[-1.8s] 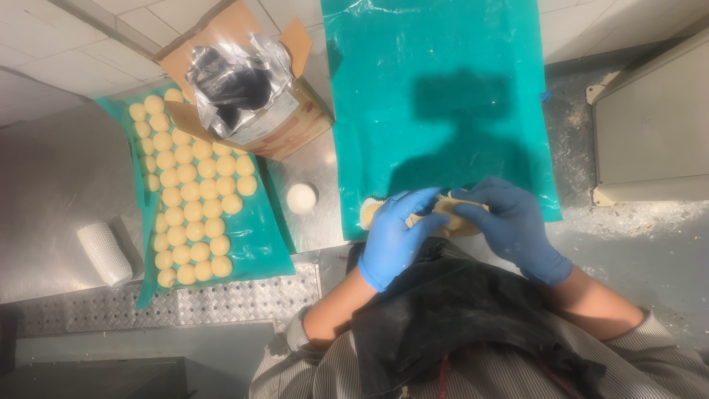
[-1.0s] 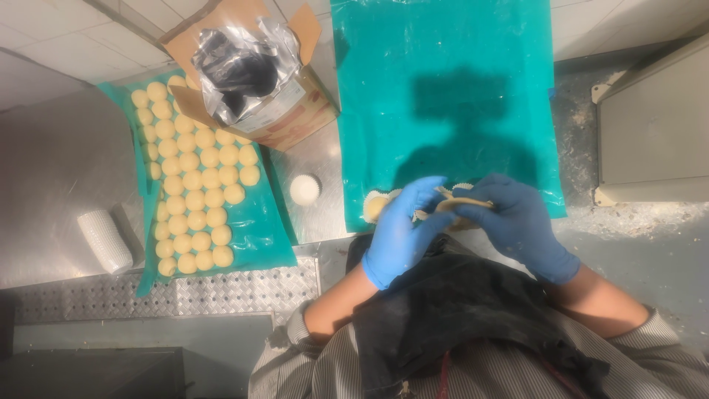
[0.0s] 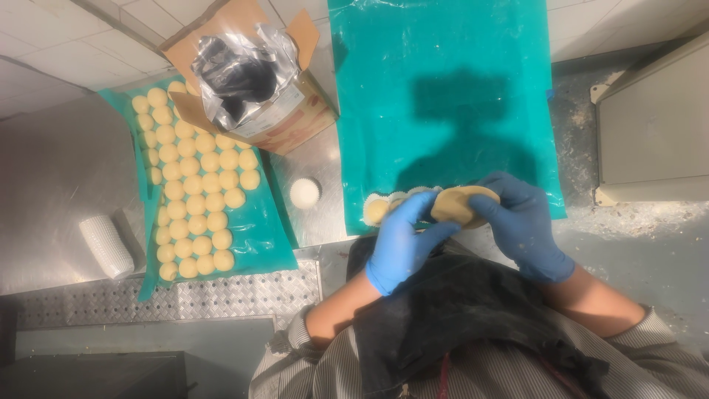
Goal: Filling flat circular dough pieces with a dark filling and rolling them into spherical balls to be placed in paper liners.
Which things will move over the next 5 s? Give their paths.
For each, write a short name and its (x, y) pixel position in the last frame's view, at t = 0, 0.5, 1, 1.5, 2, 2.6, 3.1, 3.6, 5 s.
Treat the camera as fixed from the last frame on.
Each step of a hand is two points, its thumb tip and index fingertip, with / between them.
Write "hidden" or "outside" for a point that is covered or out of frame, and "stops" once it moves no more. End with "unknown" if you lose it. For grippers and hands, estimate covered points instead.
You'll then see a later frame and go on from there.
pale yellow dough piece: (462, 205) (450, 207) (388, 221) (309, 231) (236, 237) (234, 241) (232, 193) (281, 122) (229, 156)
left hand: (458, 220)/(446, 189) (431, 214)/(430, 203) (373, 223)/(368, 215) (301, 238)/(290, 227) (214, 237)/(236, 208) (198, 227)/(235, 214) (206, 192)/(231, 174) (241, 113)/(262, 92) (249, 160)/(221, 141)
right hand: (470, 200)/(476, 210) (451, 211)/(457, 208) (382, 239)/(383, 216) (303, 247)/(304, 231) (247, 118)/(251, 111) (297, 114)/(297, 97) (279, 95)/(286, 93) (246, 124)/(254, 113) (276, 82)/(270, 84)

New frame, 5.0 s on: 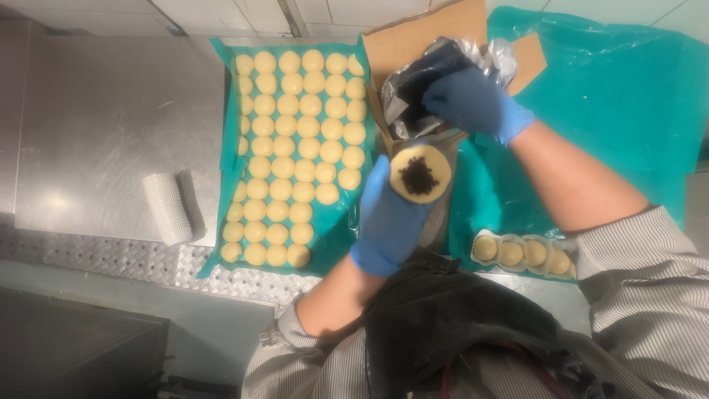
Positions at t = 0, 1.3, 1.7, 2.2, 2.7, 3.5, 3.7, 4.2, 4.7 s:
pale yellow dough piece: (420, 174) (589, 244) (604, 258) (610, 273) (613, 260) (622, 267) (629, 260) (637, 272) (631, 255)
handful of dark filling: (418, 175) (592, 245) (603, 262) (606, 279) (613, 261) (619, 270) (630, 259) (631, 256) (633, 253)
left hand: (438, 184)/(421, 158) (602, 233)/(587, 215) (614, 248)/(608, 238) (635, 273)/(636, 272) (619, 248)/(607, 234) (657, 263)/(658, 259) (651, 249)/(661, 231) (651, 272)/(657, 269) (643, 255)/(656, 236)
right hand: (435, 102)/(424, 101) (617, 247)/(614, 238) (624, 259)/(625, 240) (629, 280)/(630, 249) (634, 259)/(636, 259) (627, 271)/(631, 264) (636, 260)/(640, 259) (636, 279)/(651, 262) (636, 265)/(647, 249)

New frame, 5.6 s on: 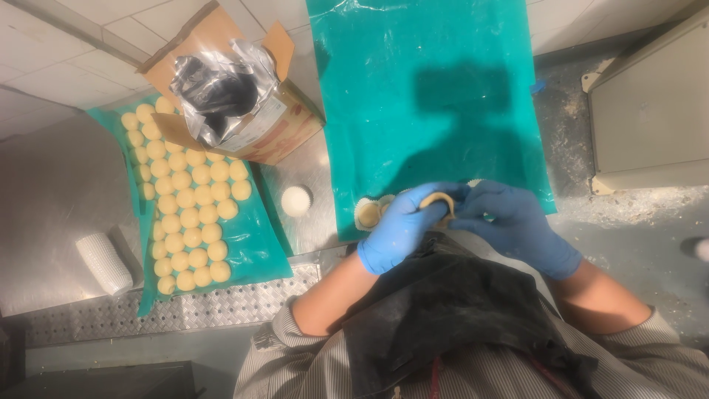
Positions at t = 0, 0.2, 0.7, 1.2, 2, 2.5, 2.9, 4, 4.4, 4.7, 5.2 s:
pale yellow dough piece: (440, 207) (450, 217) (443, 194) (452, 205) (442, 228) (440, 240) (430, 220) (419, 198) (418, 203) (400, 206) (389, 212)
handful of dark filling: (441, 207) (443, 206) (447, 203) (452, 201) (444, 225) hidden hidden hidden hidden hidden hidden
left hand: (443, 204)/(459, 181) (449, 217)/(466, 197) (446, 190)/(462, 169) (447, 208)/(459, 173) (439, 230)/(463, 194) (431, 200)/(482, 167) (386, 161)/(456, 146) (365, 166)/(412, 139) (406, 177)/(434, 158) (411, 205)/(423, 196) (374, 191)/(403, 162)
right hand: (451, 224)/(459, 217) (452, 231)/(455, 201) (459, 205)/(461, 199) (463, 208)/(472, 200) (446, 247)/(448, 214) (453, 268)/(452, 240) (440, 240)/(433, 207) (435, 202)/(436, 202) (435, 211)/(428, 206) (431, 201)/(420, 190) (425, 214)/(421, 188)

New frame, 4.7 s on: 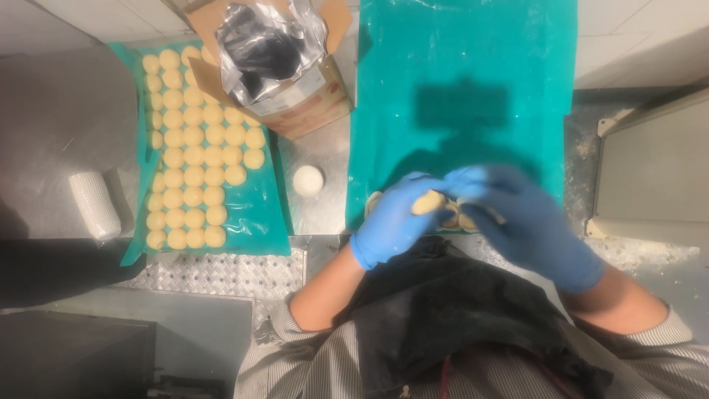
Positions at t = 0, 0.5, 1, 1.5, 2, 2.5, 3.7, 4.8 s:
pale yellow dough piece: (429, 203) (421, 206) (418, 224) (397, 237) (376, 249) (401, 208) (442, 165) (510, 164)
white paper liner: hidden hidden hidden hidden hidden hidden (416, 170) (517, 157)
left hand: (441, 204)/(456, 198) (411, 181)/(448, 159) (364, 173)/(432, 136) (302, 180)/(391, 155) (316, 194)/(352, 159) (355, 155)/(351, 130) (423, 188)/(400, 146) (494, 165)/(500, 147)
right hand: (463, 205)/(456, 191) (452, 217)/(457, 189) (400, 239)/(403, 195) (365, 252)/(353, 233) (336, 233)/(342, 225) (391, 218)/(387, 192) (419, 166)/(431, 161) (494, 174)/(514, 150)

